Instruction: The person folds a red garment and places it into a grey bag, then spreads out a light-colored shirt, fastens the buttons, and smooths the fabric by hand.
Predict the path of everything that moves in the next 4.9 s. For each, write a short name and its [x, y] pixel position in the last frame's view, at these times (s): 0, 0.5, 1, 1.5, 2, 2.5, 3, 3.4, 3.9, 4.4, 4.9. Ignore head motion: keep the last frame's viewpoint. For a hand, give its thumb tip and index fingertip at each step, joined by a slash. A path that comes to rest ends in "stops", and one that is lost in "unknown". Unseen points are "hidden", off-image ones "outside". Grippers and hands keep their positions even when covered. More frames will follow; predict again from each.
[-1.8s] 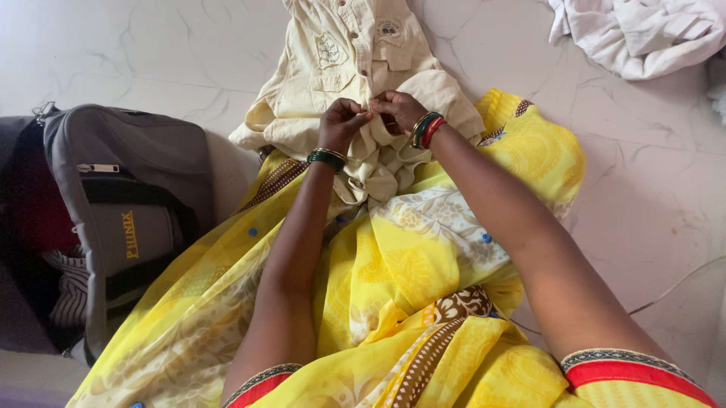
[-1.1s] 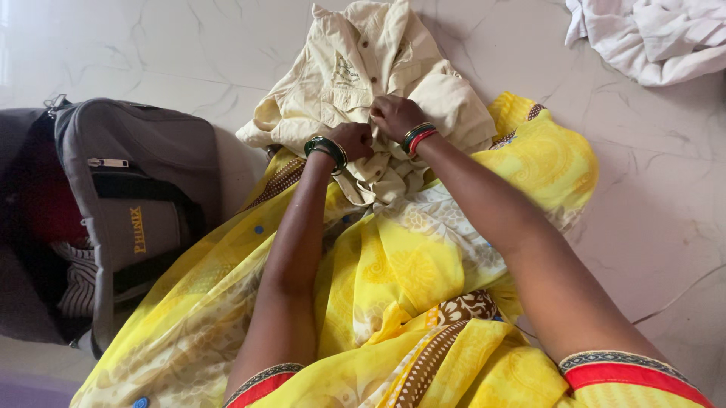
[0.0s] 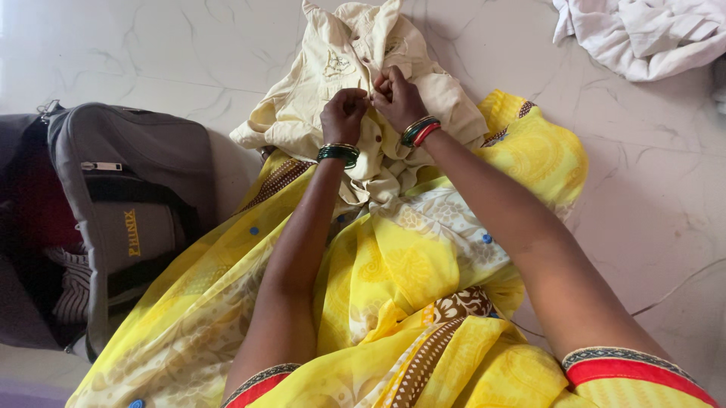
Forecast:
cream button-up shirt: [363, 88] [361, 88] [365, 93] [361, 101] [358, 103] [366, 119] [371, 121] [368, 121] [371, 125] [366, 118] [364, 118]
left hand: [365, 100]/[362, 93] [371, 107]/[366, 101] [361, 108]/[353, 101] [362, 141]/[363, 134] [362, 139]/[359, 133] [366, 101]/[356, 85] [364, 98]/[360, 90] [367, 103]/[369, 104] [374, 116]/[368, 112] [357, 134]/[344, 134] [363, 136]/[347, 111]
right hand: [375, 94]/[380, 84] [379, 98]/[375, 94] [389, 106]/[393, 103] [375, 108]/[375, 94] [373, 109]/[369, 98] [371, 98]/[371, 93] [373, 91]/[380, 90] [374, 99]/[375, 103] [372, 100]/[376, 107] [409, 109]/[419, 94] [383, 106]/[377, 95]

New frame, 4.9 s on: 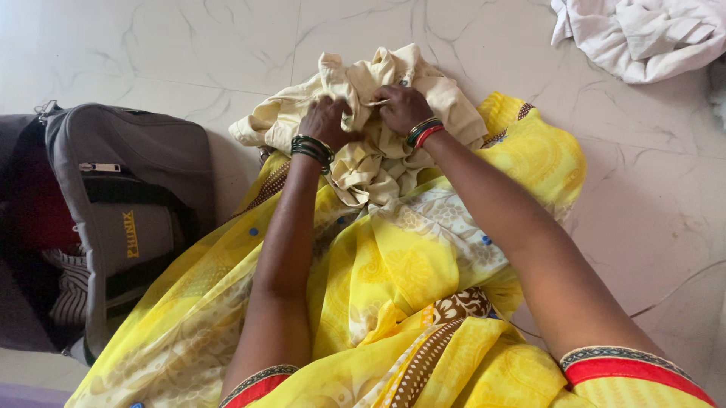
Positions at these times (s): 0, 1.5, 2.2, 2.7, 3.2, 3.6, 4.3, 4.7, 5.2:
cream button-up shirt: [363, 120] [370, 128] [369, 125] [372, 128] [368, 125] [367, 125] [349, 121] [383, 128] [373, 129]
left hand: [362, 138]/[346, 113] [361, 96]/[356, 94] [364, 98]/[359, 85] [361, 99]/[356, 91] [359, 95]/[359, 85] [364, 98]/[360, 89] [381, 110]/[382, 104] [380, 100]/[373, 91] [370, 105]/[364, 97]
right hand: [383, 108]/[376, 97] [368, 96]/[373, 86] [373, 93]/[371, 93] [370, 100]/[379, 90] [373, 100]/[374, 93] [376, 101]/[378, 95] [386, 103]/[395, 100] [395, 96]/[394, 97] [379, 103]/[381, 102]

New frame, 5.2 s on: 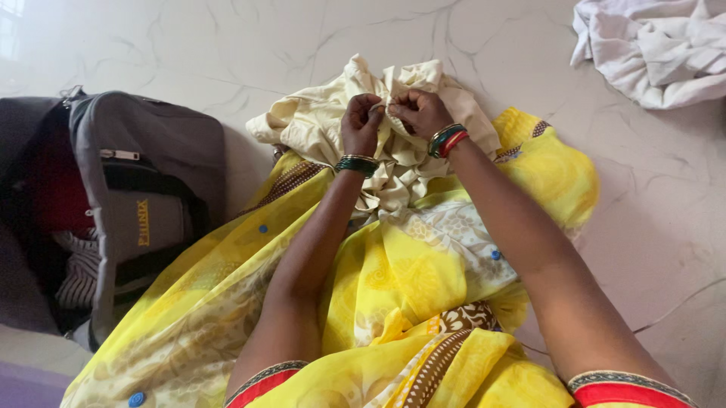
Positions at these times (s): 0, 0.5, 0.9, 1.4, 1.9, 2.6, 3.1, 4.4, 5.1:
cream button-up shirt: [383, 134] [387, 130] [395, 131] [382, 130] [388, 131] [383, 131] [385, 129] [384, 130] [397, 87]
left hand: [382, 110]/[376, 102] [388, 109]/[382, 98] [389, 110]/[392, 103] [381, 104]/[376, 96] [392, 106]/[380, 94] [386, 113]/[372, 99] [385, 109]/[371, 93] [380, 110]/[373, 92] [319, 67]/[263, 13]
right hand: [392, 109]/[393, 108] [389, 109]/[392, 105] [393, 110]/[394, 106] [391, 96]/[387, 95] [393, 100]/[391, 101] [390, 100]/[391, 102] [389, 100]/[388, 97] [396, 103]/[389, 106] [561, 23]/[567, 1]

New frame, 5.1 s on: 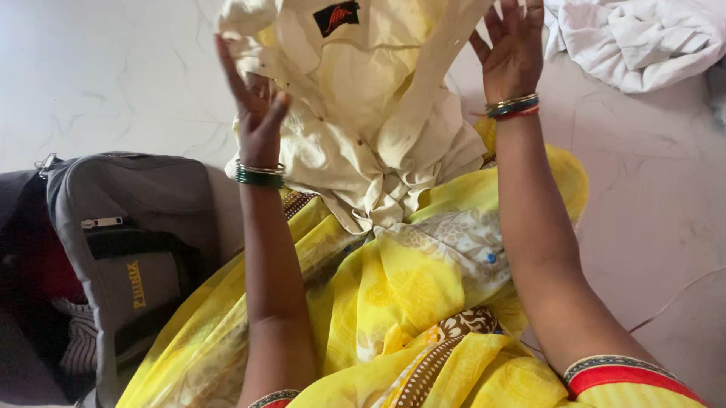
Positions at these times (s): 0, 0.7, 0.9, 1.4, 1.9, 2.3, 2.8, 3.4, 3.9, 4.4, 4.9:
cream button-up shirt: [363, 104] [364, 118] [369, 120] [380, 124] [369, 105] [384, 129] [382, 134] [384, 142] [392, 142] [383, 144] [382, 146]
left hand: [283, 96]/[221, 53] [339, 144]/[332, 135] [329, 129]/[314, 123] [295, 79]/[287, 71] [354, 88]/[332, 51] [366, 181]/[343, 145] [323, 98]/[299, 75] [337, 122]/[314, 98] [337, 131]/[318, 104] [338, 124]/[315, 99] [335, 124]/[312, 98]
right hand: [514, 20]/outside [437, 114]/[430, 101] [449, 92]/[453, 57] [434, 62]/[437, 42] [358, 80]/[362, 36] [410, 111]/[426, 66] [402, 64]/[420, 25] [383, 62]/[401, 17] [312, 136]/[305, 100] [370, 108]/[383, 73] [414, 97]/[429, 65]

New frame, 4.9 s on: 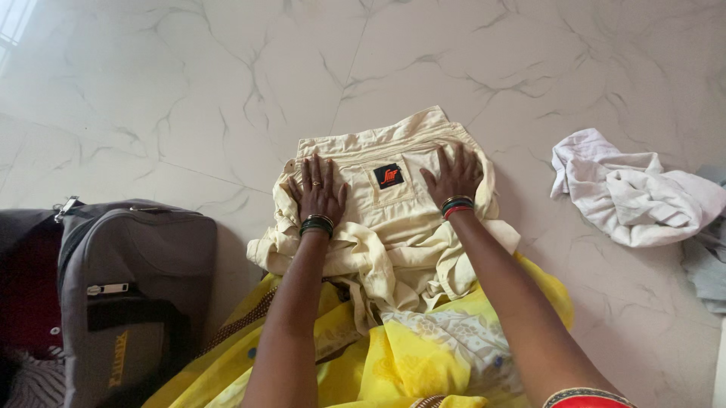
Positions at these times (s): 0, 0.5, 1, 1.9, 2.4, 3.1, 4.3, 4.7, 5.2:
cream button-up shirt: [386, 213] [380, 175] [377, 151] [383, 137] [376, 148] [375, 181] [396, 161] [406, 170] [405, 156]
left hand: [345, 185]/[329, 157] [311, 84]/[287, 72] [359, 187]/[349, 161] [389, 200]/[379, 161] [378, 264]/[387, 228] [379, 255]/[371, 235] [324, 204]/[294, 173] [257, 208]/[255, 199] [261, 156]/[259, 146]
right hand: [421, 174]/[439, 150] [441, 84]/[459, 65] [408, 185]/[416, 154] [395, 193]/[401, 166] [425, 211]/[431, 174] [411, 238]/[424, 221] [490, 189]/[492, 178] [518, 187]/[557, 175] [485, 189]/[484, 173]

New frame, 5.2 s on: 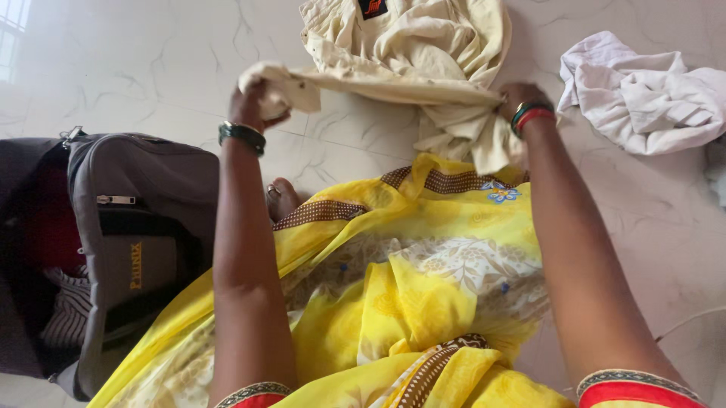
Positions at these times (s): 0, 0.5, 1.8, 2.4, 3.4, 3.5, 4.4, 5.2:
cream button-up shirt: [408, 74] [401, 21] [407, 58] [379, 67] [388, 90] [387, 94] [378, 94] [383, 90]
left hand: [262, 80]/[259, 72] [247, 90]/[237, 53] [365, 86]/[359, 58] [297, 79]/[269, 51] [307, 131]/[303, 120] [309, 135]/[303, 121] [281, 147]/[278, 149] [279, 155]/[273, 154]
right hand: [494, 107]/[493, 91] [576, 23]/[568, 4] [402, 100]/[422, 64] [449, 65]/[476, 27] [344, 199]/[340, 178] [350, 193]/[345, 181] [472, 89]/[460, 90] [368, 188]/[376, 182]

